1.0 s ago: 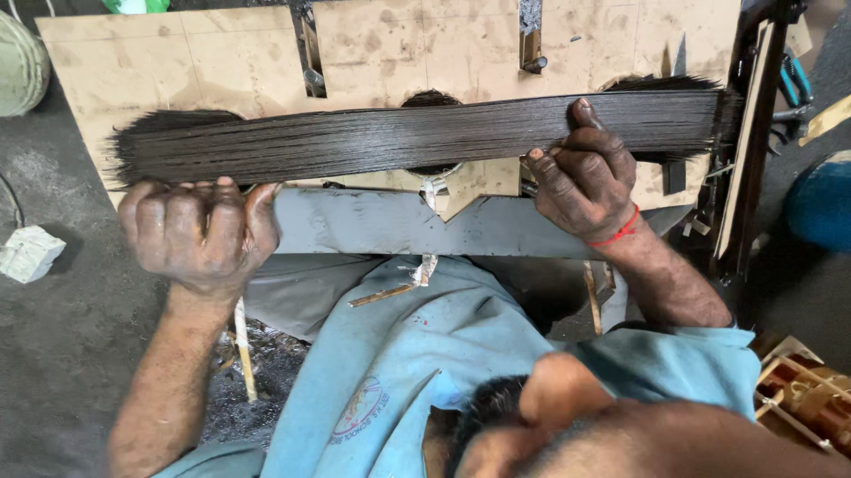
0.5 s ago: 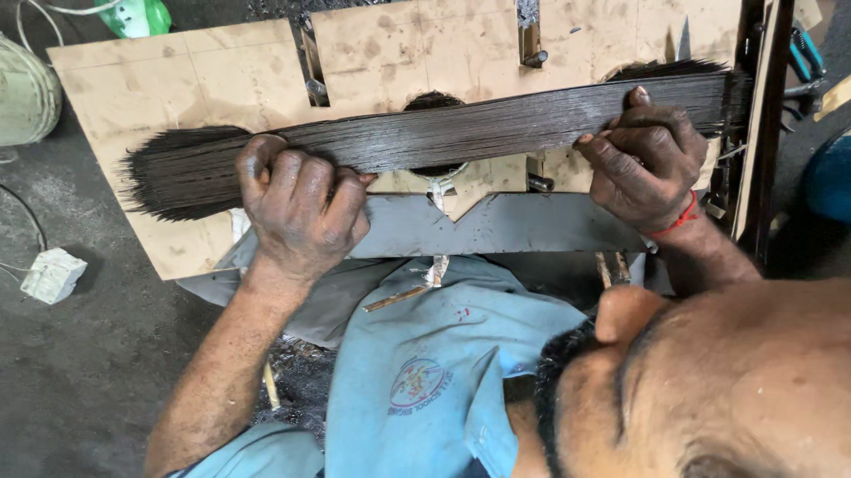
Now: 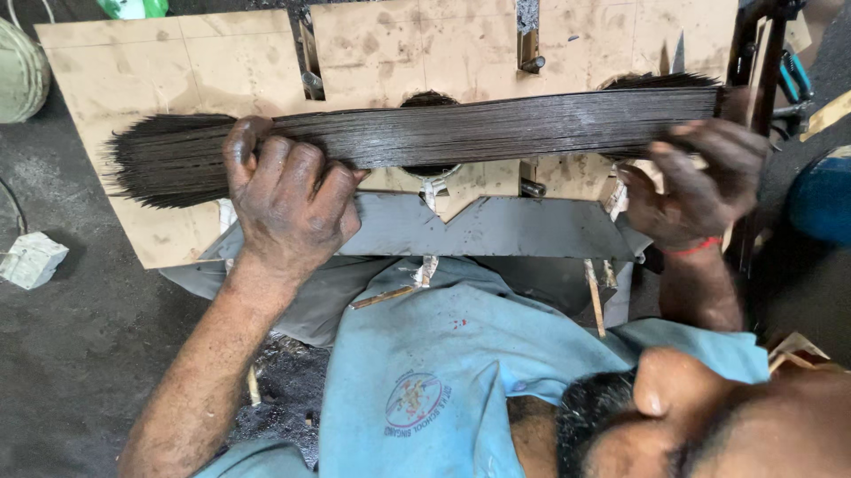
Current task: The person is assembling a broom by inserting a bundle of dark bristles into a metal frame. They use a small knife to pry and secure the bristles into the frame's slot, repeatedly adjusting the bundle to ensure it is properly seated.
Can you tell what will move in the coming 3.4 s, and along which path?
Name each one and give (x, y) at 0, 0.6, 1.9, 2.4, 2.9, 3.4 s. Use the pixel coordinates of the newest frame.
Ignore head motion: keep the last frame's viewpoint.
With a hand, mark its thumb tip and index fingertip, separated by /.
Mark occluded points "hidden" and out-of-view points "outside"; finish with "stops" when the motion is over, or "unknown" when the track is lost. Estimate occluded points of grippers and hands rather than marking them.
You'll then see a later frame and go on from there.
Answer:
small knife: hidden hidden (530, 181) (532, 179) (516, 193) (518, 187)
left hand: (355, 168)/(336, 180) (396, 179)/(411, 136) stops
right hand: (624, 166)/(659, 143) (711, 166)/(742, 136) (590, 203)/(565, 194) (584, 200)/(563, 189) (553, 230)/(531, 200) (562, 225)/(535, 195)

